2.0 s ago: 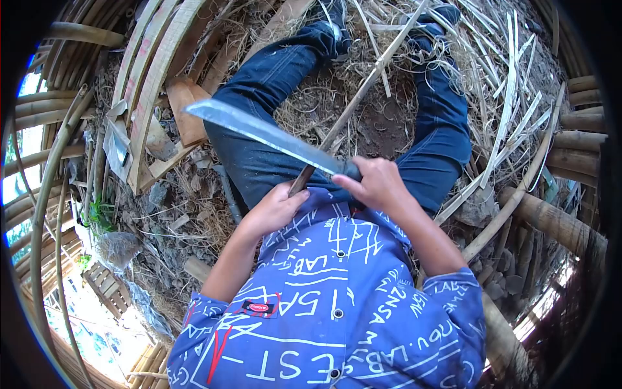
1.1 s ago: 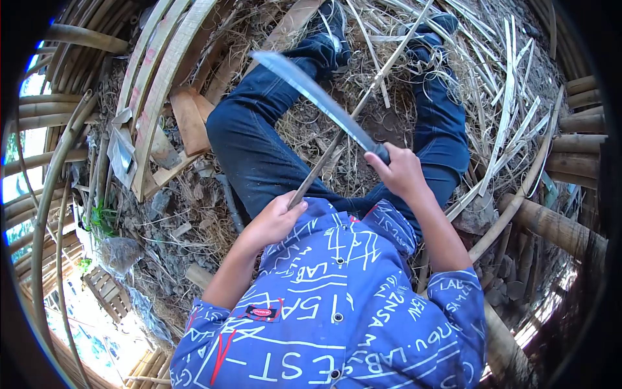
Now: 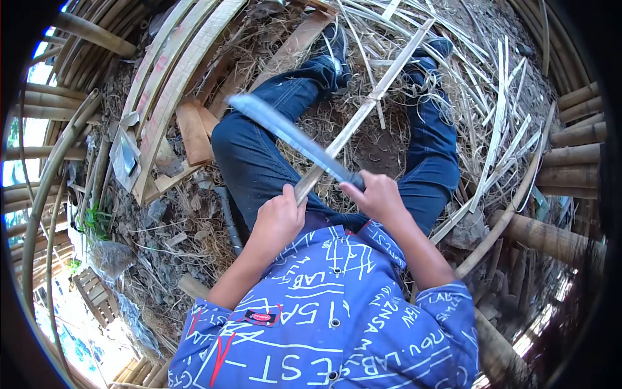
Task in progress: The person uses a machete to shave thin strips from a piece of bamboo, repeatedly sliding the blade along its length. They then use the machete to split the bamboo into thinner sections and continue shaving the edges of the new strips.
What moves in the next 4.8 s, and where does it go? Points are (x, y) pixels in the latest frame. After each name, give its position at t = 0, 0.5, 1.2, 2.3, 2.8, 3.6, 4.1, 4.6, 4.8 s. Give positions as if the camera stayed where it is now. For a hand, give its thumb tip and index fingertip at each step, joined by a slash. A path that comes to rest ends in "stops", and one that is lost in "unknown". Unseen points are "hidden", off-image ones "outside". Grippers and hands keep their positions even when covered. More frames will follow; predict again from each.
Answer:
machete with dark handle: (302, 143) (317, 136) (334, 122) (343, 119) (345, 116) (319, 141) (359, 106) (367, 102) (363, 97)
long flat bamboo strip: (362, 114) (360, 120) (361, 116) (354, 103) (353, 106) (350, 110) (352, 114) (352, 107) (351, 106)
left hand: (303, 198)/(290, 198) (298, 206)/(284, 206) (295, 197)/(282, 197) (288, 187)/(276, 187) unknown
right hand: (341, 183)/(364, 185) (357, 169)/(379, 170) (365, 160)/(386, 161) (367, 162)/(389, 164) (373, 154)/(396, 158) (360, 165)/(383, 163) (389, 142)/(411, 142) (392, 140)/(410, 145) (390, 138)/(410, 140)

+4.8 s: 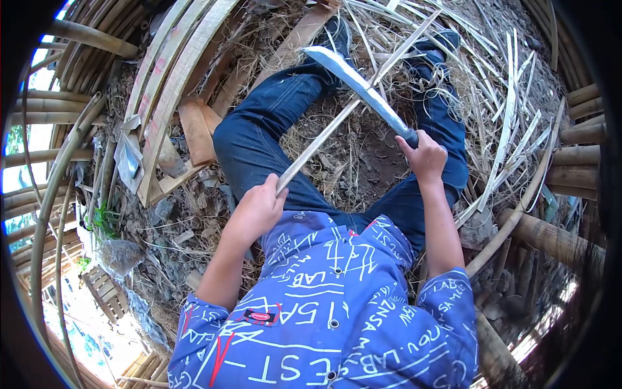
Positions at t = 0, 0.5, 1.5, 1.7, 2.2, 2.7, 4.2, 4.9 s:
machete with dark handle: (367, 93) (375, 96) (362, 99) (374, 89) (303, 133) (341, 107) (361, 112) (364, 112)
long flat bamboo strip: (353, 104) (354, 105) (357, 108) (362, 106) (361, 104) (361, 106) (373, 104) (375, 111)
left hand: (285, 187)/(273, 187) (285, 189)/(274, 191) (295, 195)/(280, 186) (300, 195)/(286, 190) (305, 193)/(285, 189) (301, 202)/(288, 190) (305, 208)/(288, 194) (307, 214)/(293, 203)
right hand: (395, 136)/(416, 138) (400, 136)/(412, 145) (388, 139)/(405, 147) (394, 131)/(410, 141) (338, 177)/(361, 181) (367, 147)/(389, 156) (384, 157)/(398, 167) (383, 151)/(399, 161)

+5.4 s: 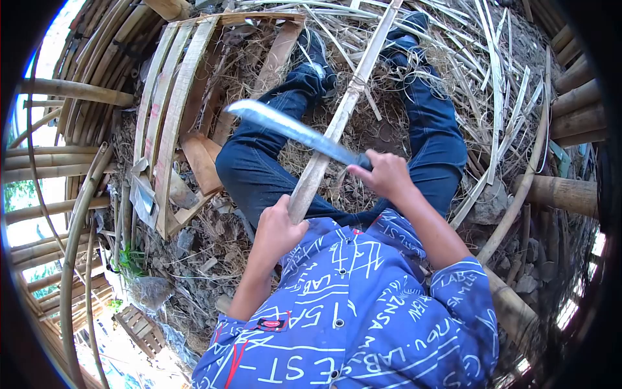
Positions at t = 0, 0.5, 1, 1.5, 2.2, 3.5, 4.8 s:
machete with dark handle: (310, 138) (291, 158) (320, 121) (305, 138) (298, 145) (389, 112) (363, 124)
long flat bamboo strip: (344, 111) (339, 110) (334, 114) (334, 112) (341, 108) (297, 100) (296, 95)
left hand: (302, 219)/(290, 208) (297, 219)/(284, 208) (288, 229)/(275, 220) (291, 223)/(278, 215) (306, 220)/(293, 209) (258, 203)/(244, 199) (230, 209)/(224, 210)
right hand: (349, 166)/(372, 164) (337, 185)/(363, 178) (359, 150)/(383, 147) (351, 164)/(376, 159) (339, 177)/(360, 179) (401, 146)/(387, 170) (378, 154)/(373, 178)

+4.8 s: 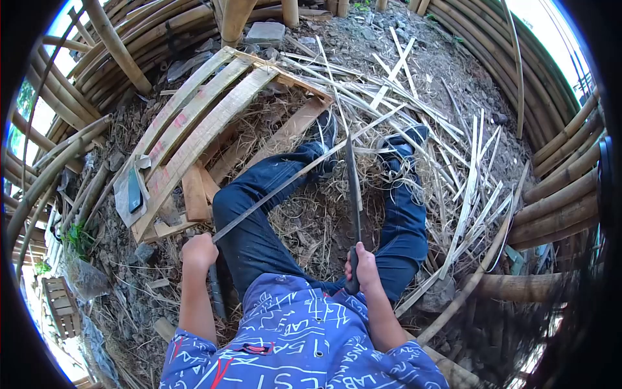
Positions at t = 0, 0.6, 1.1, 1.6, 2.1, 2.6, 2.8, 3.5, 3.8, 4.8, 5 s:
machete with dark handle: (355, 212) (360, 216) (364, 220) (328, 205) (291, 202) (296, 207) (294, 210) (309, 204) (307, 202) (303, 213) (320, 200)
long flat bamboo strip: (306, 169) (308, 170) (310, 167) (308, 196) (313, 210) (317, 212) (318, 214) (319, 214) (316, 212) (324, 218) (319, 214)
left hand: (214, 243)/(207, 242) (231, 239)/(219, 215) (277, 194)/(268, 195) (272, 234)/(270, 247) (273, 251)/(268, 260) (275, 254)/(270, 265) (275, 257)/(269, 270) (270, 263)/(264, 276) (269, 262)/(263, 274) (270, 273)/(263, 283) (270, 270)/(264, 279)

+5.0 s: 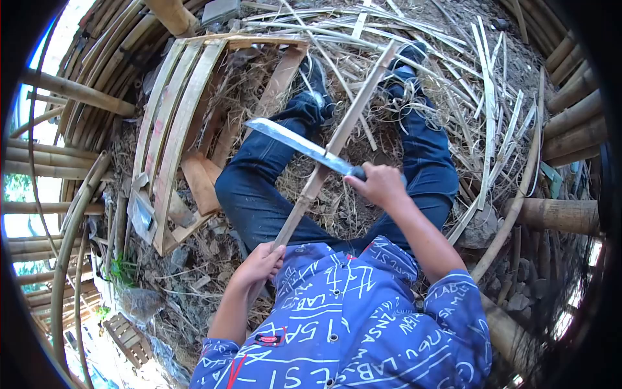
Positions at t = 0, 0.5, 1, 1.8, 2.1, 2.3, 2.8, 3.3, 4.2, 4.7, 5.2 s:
machete with dark handle: (319, 154) (323, 158) (311, 180) (337, 161) (338, 160) (336, 156) (319, 181) (345, 147) (354, 137) (359, 138) (374, 91)
long flat bamboo strip: (322, 169) (325, 173) (330, 173) (327, 172) (326, 173) (330, 165) (338, 155) (350, 168) (343, 162) (341, 160) (334, 153)
left hand: (284, 244)/(281, 255) (278, 251)/(275, 263) (291, 253)/(286, 263) (285, 251)/(279, 266) (281, 253)/(275, 267) (284, 249)/(279, 263) (290, 244)/(287, 258) (292, 254)/(288, 268) (291, 252)/(285, 265) (285, 253)/(280, 267) (273, 259)/(270, 272)
right hand: (346, 177)/(368, 175) (357, 176)/(381, 172) (346, 197)/(367, 192) (364, 189)/(386, 185) (368, 183)/(388, 178) (362, 186)/(383, 183) (351, 202)/(375, 196) (382, 166)/(408, 162) (384, 161)/(408, 157) (392, 165)/(417, 162) (406, 128)/(425, 133)

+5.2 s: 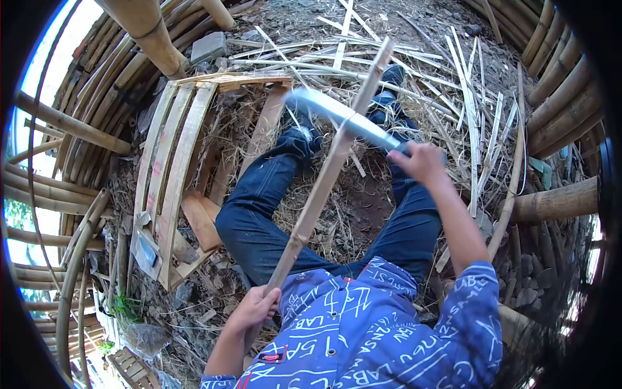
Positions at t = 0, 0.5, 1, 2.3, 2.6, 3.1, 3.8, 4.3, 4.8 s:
machete with dark handle: (356, 123) (360, 138) (343, 165) (323, 184) (306, 184) (345, 158) (361, 141) (308, 203) (331, 167)
long flat bamboo strip: (324, 185) (320, 177) (320, 154) (333, 173) (333, 176) (330, 181) stops
left hand: (276, 287)/(274, 300) (279, 277)/(276, 288) (282, 267)/(280, 278) (290, 259)/(286, 264) (291, 262)/(290, 268) (284, 276)/(284, 282) stops
right hand: (388, 154)/(407, 155) (386, 176)/(405, 178) (372, 196)/(381, 211) (342, 209)/(349, 233) (333, 215)/(347, 226) (368, 183)/(386, 187) (379, 165)/(396, 173) (343, 221)/(364, 218) (353, 196)/(372, 198)

